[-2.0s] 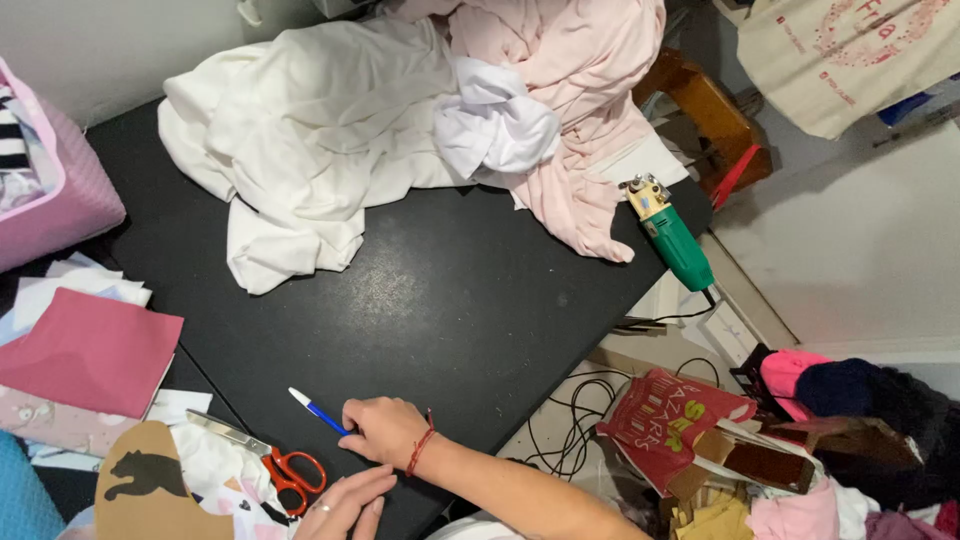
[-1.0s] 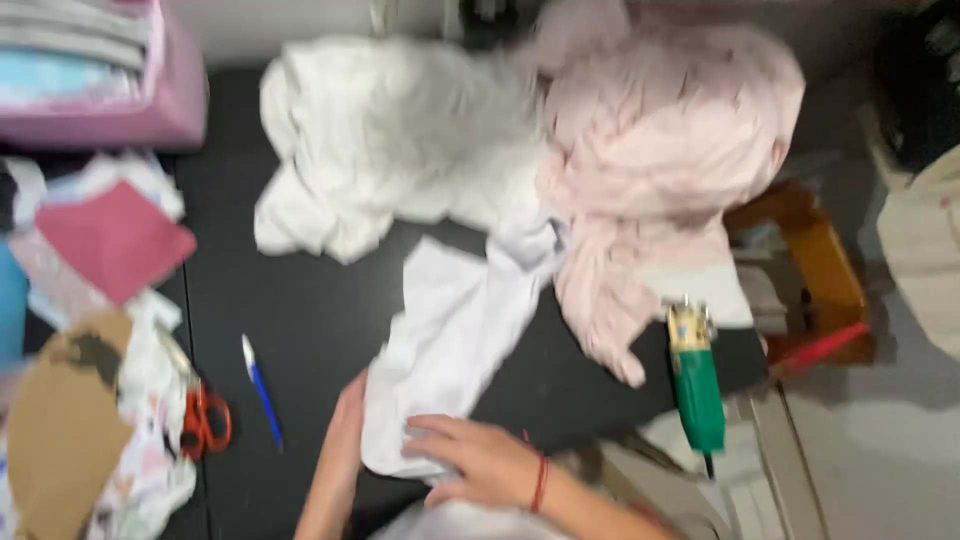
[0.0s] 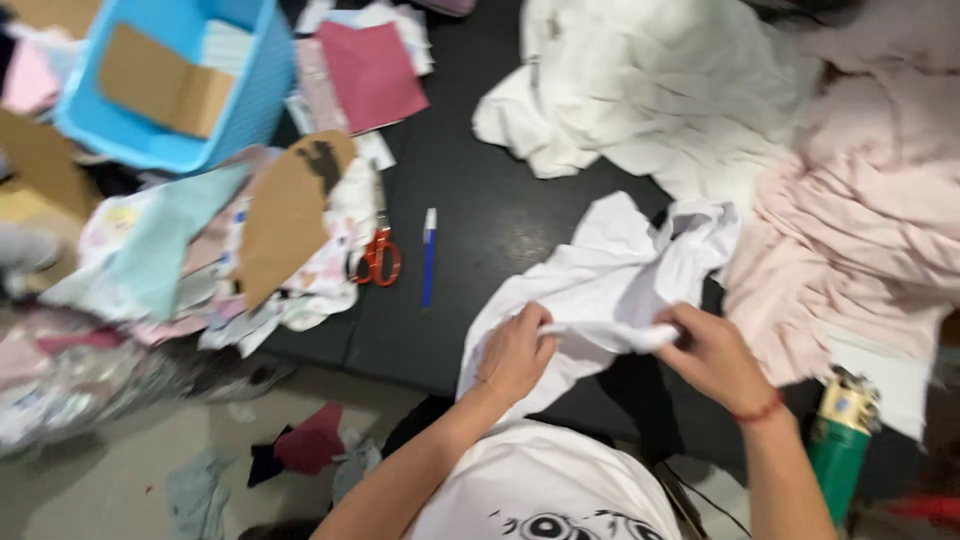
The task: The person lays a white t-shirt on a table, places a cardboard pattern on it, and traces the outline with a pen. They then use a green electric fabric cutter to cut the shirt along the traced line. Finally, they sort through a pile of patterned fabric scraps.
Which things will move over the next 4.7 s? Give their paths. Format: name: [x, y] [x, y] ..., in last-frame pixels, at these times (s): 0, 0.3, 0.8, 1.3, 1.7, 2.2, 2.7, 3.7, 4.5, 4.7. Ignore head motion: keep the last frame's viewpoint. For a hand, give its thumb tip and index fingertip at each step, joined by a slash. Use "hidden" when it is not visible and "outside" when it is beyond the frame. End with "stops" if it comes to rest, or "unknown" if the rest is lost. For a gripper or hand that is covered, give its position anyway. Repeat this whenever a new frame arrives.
white t-shirt fabric piece: [607, 293] [594, 307] [627, 274] [665, 309] [595, 250] [611, 257] [614, 252] [604, 281] [594, 280] [597, 287]
left hand: [549, 340]/[546, 327] [516, 356]/[526, 322] [443, 233]/[470, 200] [487, 156]/[505, 108] [470, 202]/[460, 160] [478, 313]/[446, 288] [464, 305]/[458, 306] [440, 306]/[440, 292] [434, 300]/[413, 257] [473, 351]/[484, 320]
right hand: [651, 343]/[653, 328] [680, 378]/[685, 350] unknown

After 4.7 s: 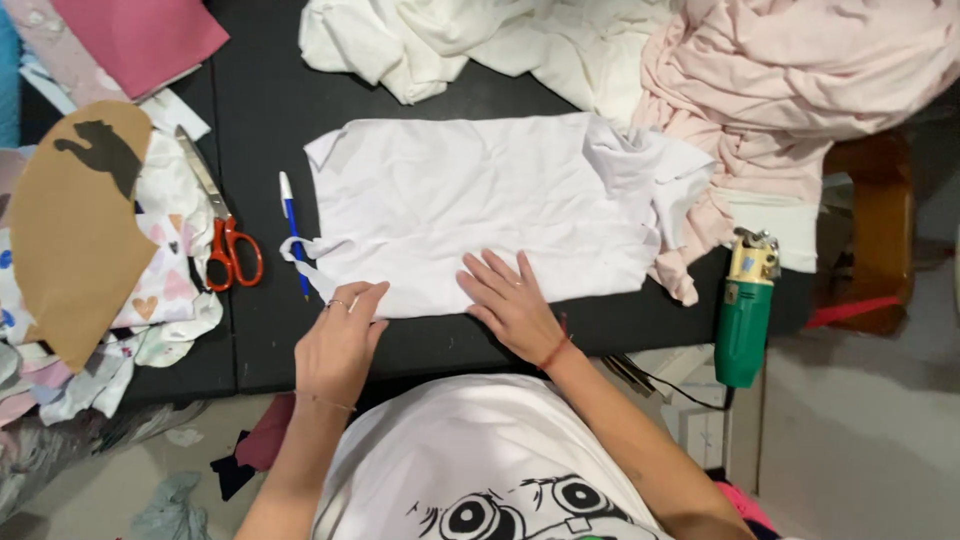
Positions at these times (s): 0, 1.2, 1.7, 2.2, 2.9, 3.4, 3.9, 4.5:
blue pen with white cap: [294, 234] [294, 234] [294, 234] [294, 234] [287, 231] [361, 306] [561, 280] [534, 264]
curved cardboard pattern with black cat print: [75, 229] [75, 229] [75, 229] [75, 229] [56, 187] [53, 179] [404, 275] [400, 271]
left hand: [378, 323]/[379, 286] [61, 163]/[64, 170] [433, 306]/[422, 256] [235, 274]/[205, 248] [43, 298]/[14, 258] [114, 321]/[105, 314] [379, 320]/[393, 300] [398, 318]/[403, 292]
right hand: [470, 304]/[458, 273] [472, 313]/[454, 283] [459, 304]/[462, 253] [497, 292]/[500, 260] [265, 262]/[297, 258] [346, 327]/[357, 328] [526, 257]/[533, 235] [506, 240]/[510, 229]

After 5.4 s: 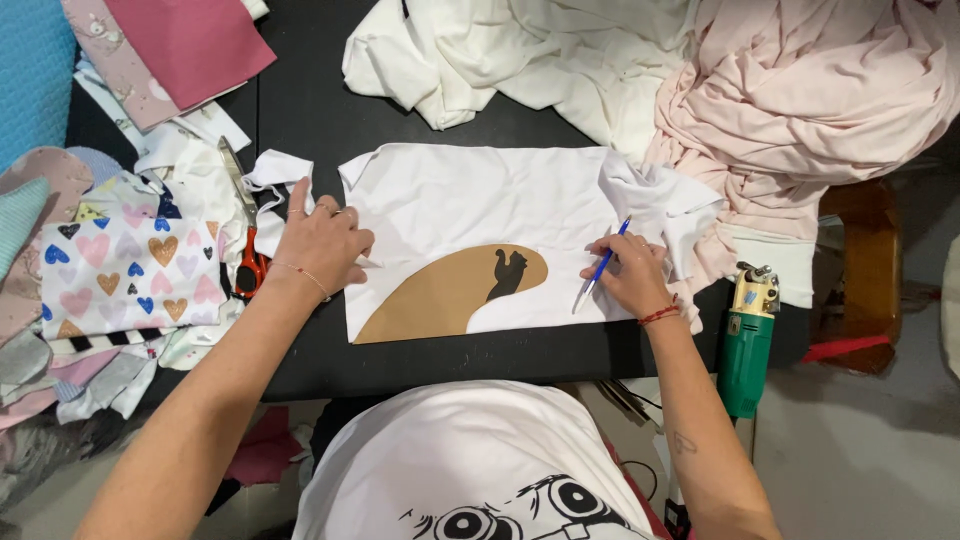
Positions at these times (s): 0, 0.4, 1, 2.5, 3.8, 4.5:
blue pen with white cap: [602, 266] [613, 278] [611, 260] [547, 251] [545, 252] [417, 269]
left hand: [360, 280]/[360, 251] [359, 287]/[350, 271] [350, 257]/[341, 236] [447, 314]/[445, 272] [450, 317]/[454, 279] [449, 333]/[450, 302]
right hand: [581, 272]/[593, 253] [592, 270]/[601, 258] [591, 248]/[600, 240] [533, 243]/[543, 240] [534, 242]/[546, 238] [381, 284]/[381, 275]

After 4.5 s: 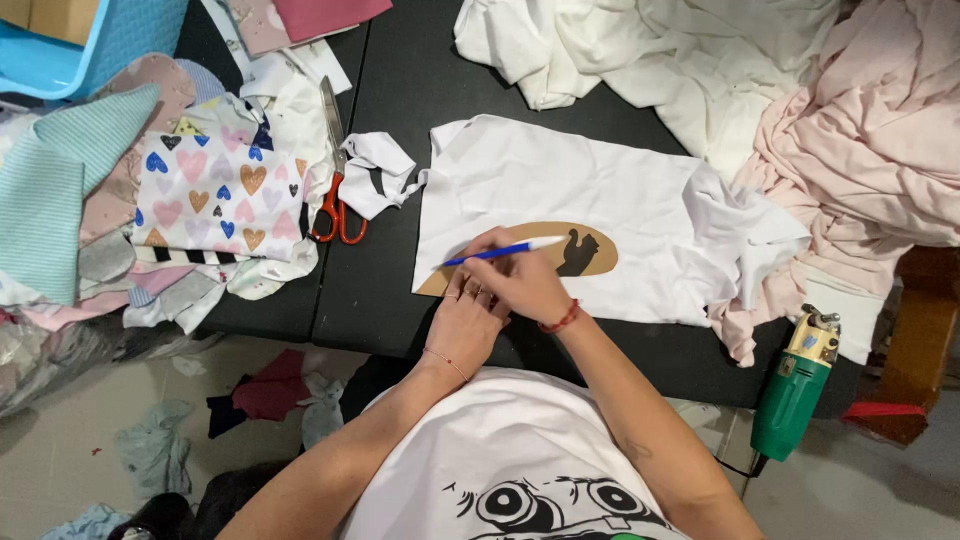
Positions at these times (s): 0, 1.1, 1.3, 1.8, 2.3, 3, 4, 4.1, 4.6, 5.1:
blue pen with white cap: [499, 252] [628, 238] [640, 252] [632, 313] [536, 345] [665, 351] [661, 360] [661, 360] [661, 360] hidden
curved cardboard pattern with black cat print: [528, 245] [528, 245] [528, 245] [528, 245] [528, 245] [542, 263] [468, 125] [468, 125] hidden hidden
left hand: [508, 320]/[514, 290] [524, 283]/[524, 284] [552, 270]/[569, 269] [579, 265]/[608, 265] [579, 261]/[605, 262] [507, 326]/[537, 265] [564, 320]/[569, 307] [621, 399]/[630, 393] outside outside
right hand: [469, 260]/[469, 251] [606, 231]/[603, 226] [624, 240]/[623, 236] [639, 293]/[640, 284] [559, 318]/[556, 304] [672, 340]/[669, 368] [701, 369]/[680, 411] [707, 409]/[685, 452] outside outside

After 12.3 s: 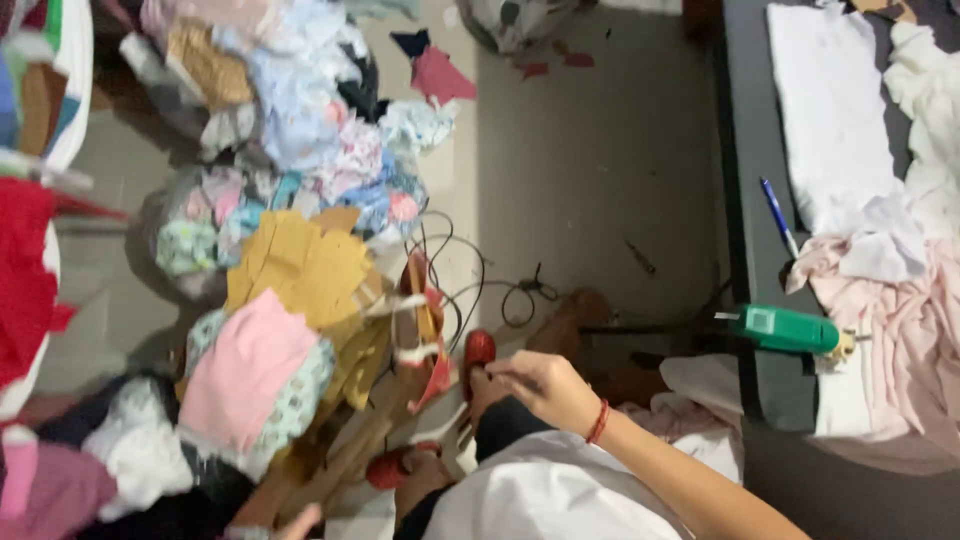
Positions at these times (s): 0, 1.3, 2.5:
green electric fabric cutter: [795, 332] [817, 306] outside
left hand: [337, 492]/[327, 447] [554, 72]/[567, 83] [804, 19]/[822, 35]
right hand: [503, 380]/[492, 372] [779, 309]/[789, 355] [763, 22]/[757, 68]

